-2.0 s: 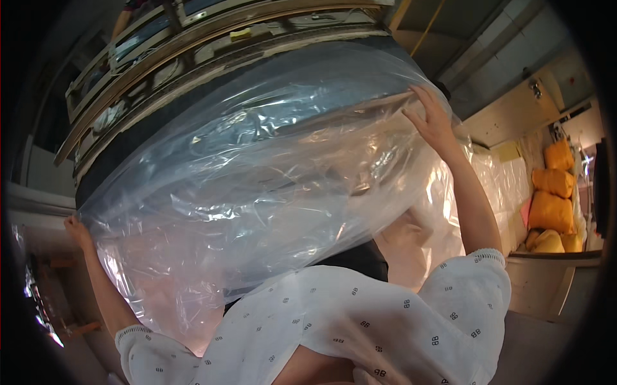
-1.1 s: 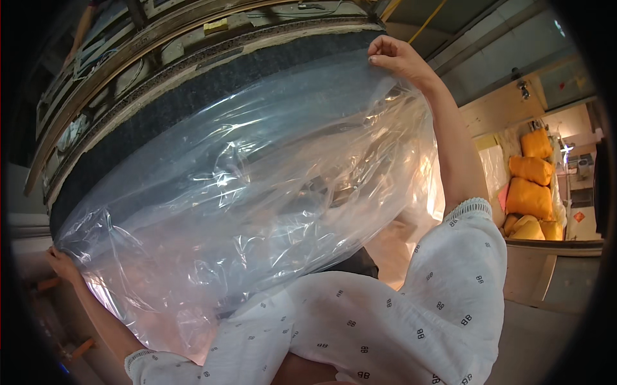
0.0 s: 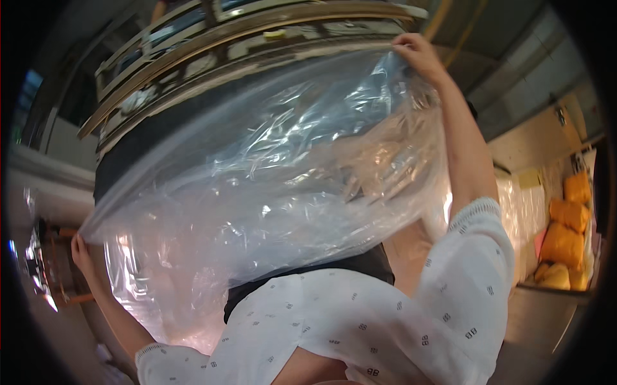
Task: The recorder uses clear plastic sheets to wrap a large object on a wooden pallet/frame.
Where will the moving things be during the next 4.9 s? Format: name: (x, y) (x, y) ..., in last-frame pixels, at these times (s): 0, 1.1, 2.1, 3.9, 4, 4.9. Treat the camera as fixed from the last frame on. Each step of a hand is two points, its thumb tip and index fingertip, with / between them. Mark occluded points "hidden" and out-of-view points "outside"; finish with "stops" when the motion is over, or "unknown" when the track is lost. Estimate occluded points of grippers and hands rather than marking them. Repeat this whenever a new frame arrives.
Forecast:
large clear plastic sheet: (265, 178) (261, 156) (264, 160) (225, 233) (225, 232) (300, 144)
left hand: (77, 239)/(78, 235) (97, 149)/(97, 150) (72, 184)/(75, 185) (116, 165)/(116, 167) (117, 163)/(116, 164) (91, 200)/(93, 203)
right hand: (395, 50)/(393, 45) (401, 36)/(410, 38) (399, 59)/(398, 62) (480, 252)/(485, 242) (489, 250)/(495, 240) (422, 72)/(427, 66)

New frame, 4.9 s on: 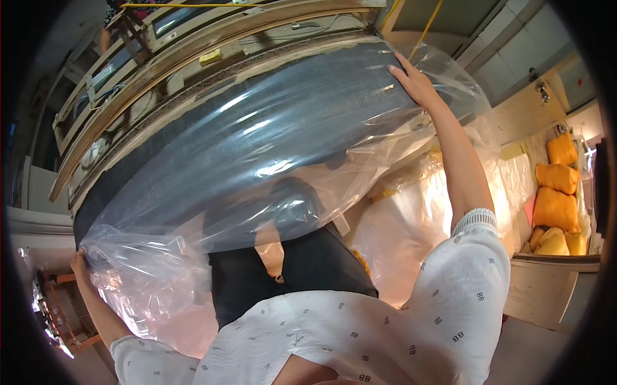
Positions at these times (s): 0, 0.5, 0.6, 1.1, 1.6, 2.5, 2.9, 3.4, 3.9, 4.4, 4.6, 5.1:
large clear plastic sheet: (265, 168) (212, 214) (206, 219) (207, 252) (209, 251) (274, 249) (260, 230) (262, 229) (250, 212) (250, 223) (240, 218) (235, 193)
left hand: (80, 247)/(82, 249) (77, 231)/(77, 235) (75, 232)/(77, 236) (81, 220)/(82, 222) (86, 210)/(87, 211) (94, 201)/(94, 200) (77, 248)/(78, 249) (78, 245)/(78, 246) (78, 251)/(77, 251) (89, 309)/(85, 303) (83, 295)/(80, 290) (72, 217)/(73, 215)
right hand: (393, 69)/(398, 59) (322, 142)/(321, 144) (290, 232)/(286, 233) (278, 239)/(275, 236) (442, 178)/(451, 155) unknown

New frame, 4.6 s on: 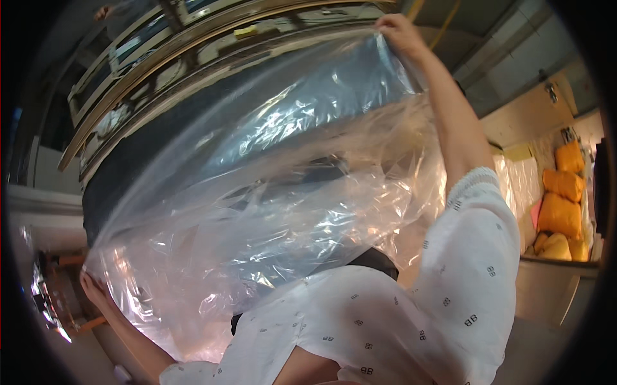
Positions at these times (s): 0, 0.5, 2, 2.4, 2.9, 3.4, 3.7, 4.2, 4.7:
large clear plastic sheet: (265, 188) (258, 165) (257, 165) (268, 193) (308, 194) (321, 216) (329, 174) (295, 169) (226, 214)
left hand: (83, 274)/(80, 268) (77, 191)/(78, 190) (54, 220)/(55, 221) (154, 118)/(148, 101) (219, 125)/(219, 128) (82, 213)/(82, 216) (87, 207)/(91, 214) (88, 219)/(93, 219) (89, 184)/(89, 186)
right hand: (384, 28)/(382, 25) (395, 29)/(394, 28) (379, 46)/(384, 52) (368, 91)/(375, 97) (424, 177)/(424, 177) (455, 203)/(455, 201) (503, 63)/(504, 59) (408, 67)/(410, 54) (390, 65)/(392, 71)

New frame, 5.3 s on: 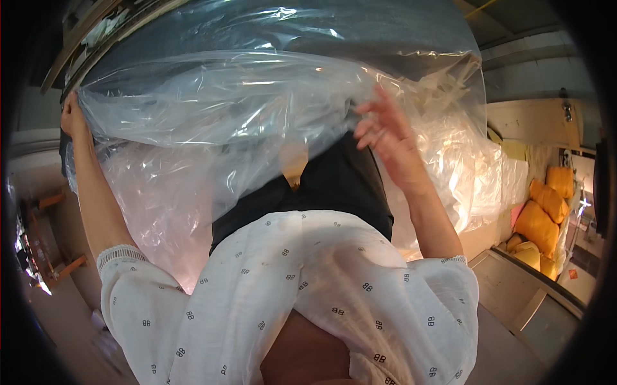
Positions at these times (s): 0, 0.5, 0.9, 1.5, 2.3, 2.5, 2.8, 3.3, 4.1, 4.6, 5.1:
large clear plastic sheet: (260, 111) (264, 110) (297, 104) (309, 107) (274, 107) (272, 91) (272, 99) (274, 99) (255, 90) (262, 72) (264, 67)
left hand: (72, 94)/(73, 97) (74, 92)/(74, 96) (82, 89)/(82, 92) (84, 102)/(87, 100) (85, 101)/(87, 99) (87, 104)/(89, 102) (86, 103)/(88, 100) (56, 163)/(56, 156) (71, 100)/(71, 100) (83, 69)/(82, 72) (70, 89)/(74, 86)
right hand: (384, 128)/(373, 101) (366, 124)/(377, 103) (535, 147)/(525, 128) (541, 138)/(542, 130) (411, 44)/(414, 27) (426, 15)/outside (401, 39)/(407, 17) (402, 10)/(404, 1) outside outside outside

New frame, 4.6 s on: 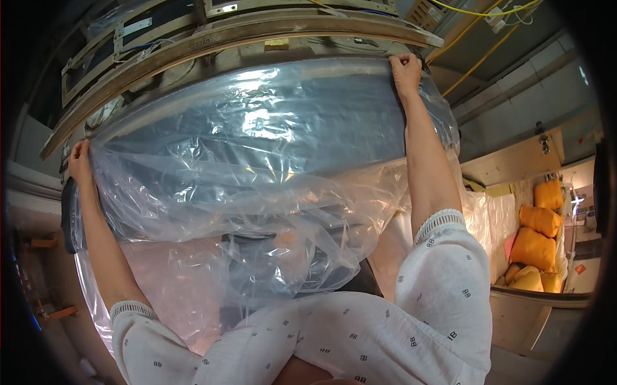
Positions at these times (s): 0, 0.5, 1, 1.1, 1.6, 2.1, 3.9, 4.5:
large clear plastic sheet: (260, 183) (262, 180) (249, 191) (246, 199) (242, 234) (317, 229) (314, 191) (258, 214)
left hand: (85, 141)/(83, 143) (71, 156)/(75, 153) (52, 175)/(53, 169) (38, 215)/(37, 207) (64, 304)/(59, 298) (340, 136)/(345, 114) (60, 199)/(59, 201) (59, 201)/(54, 205)
right hand: (391, 58)/(399, 59) (407, 52)/(409, 59) (404, 69)/(400, 74) (390, 76)/(386, 81) (342, 135)/(341, 127) (366, 164)/(372, 131) (487, 89)/(498, 82) (434, 88)/(443, 87)

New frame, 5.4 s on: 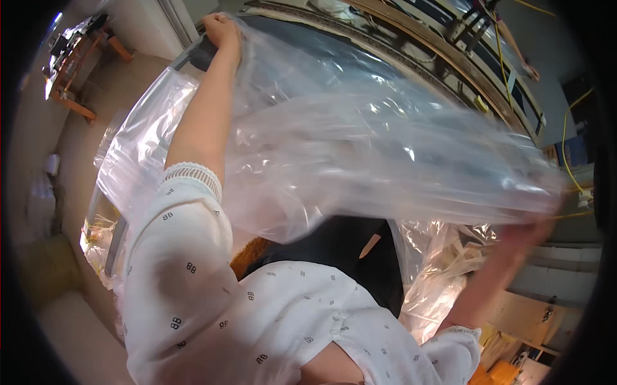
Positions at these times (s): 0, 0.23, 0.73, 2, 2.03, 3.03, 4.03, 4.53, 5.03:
large clear plastic sheet: (337, 149) (369, 144) (451, 192) (390, 221) (387, 221) (402, 207) (359, 160) (378, 161) (393, 165)
left hand: (231, 13)/(228, 14) (233, 16)/(230, 16) (233, 12)/(232, 13) (203, 20)/(199, 19) (202, 20)/(198, 19) (138, 50)/(142, 48) (268, 7)/(265, 7) (274, 1)/(266, 2) outside/(254, 1)

